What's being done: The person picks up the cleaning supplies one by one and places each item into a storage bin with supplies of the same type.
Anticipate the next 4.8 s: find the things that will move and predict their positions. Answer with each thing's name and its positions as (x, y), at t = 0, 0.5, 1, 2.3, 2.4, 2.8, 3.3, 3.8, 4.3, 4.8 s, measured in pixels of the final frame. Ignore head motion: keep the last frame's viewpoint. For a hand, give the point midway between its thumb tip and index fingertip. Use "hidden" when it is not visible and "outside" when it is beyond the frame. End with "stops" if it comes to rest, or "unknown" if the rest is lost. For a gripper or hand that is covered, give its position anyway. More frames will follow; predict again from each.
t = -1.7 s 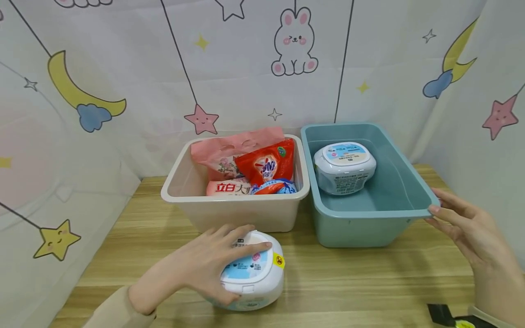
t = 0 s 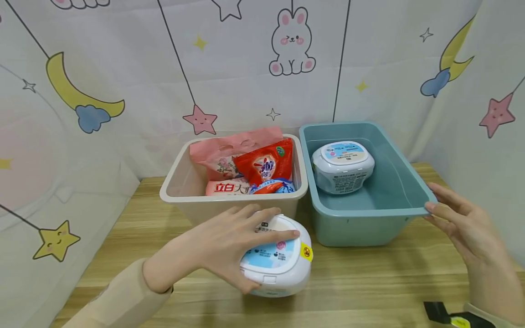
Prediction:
white laundry pod tub with yellow sticker: (272, 256) (279, 253) (288, 245) (292, 220) (294, 217) (303, 206) (323, 192) (344, 173) (354, 158) (366, 158)
left hand: (275, 258) (282, 254) (290, 247) (300, 218) (302, 215) (310, 205) (330, 187) (355, 167) (366, 148) (381, 148)

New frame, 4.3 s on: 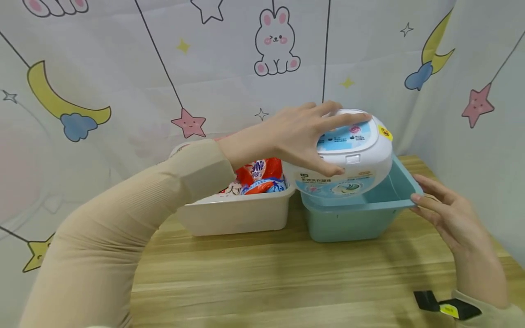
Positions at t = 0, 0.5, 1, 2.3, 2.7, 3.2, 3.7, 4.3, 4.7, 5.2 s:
white laundry pod tub with yellow sticker: (339, 155) (351, 154) (353, 165) (350, 175) (348, 181) (348, 184) (348, 187) (346, 189) stops
left hand: (349, 144) (365, 144) (365, 155) (365, 171) (365, 177) (364, 180) (361, 184) (359, 188) stops

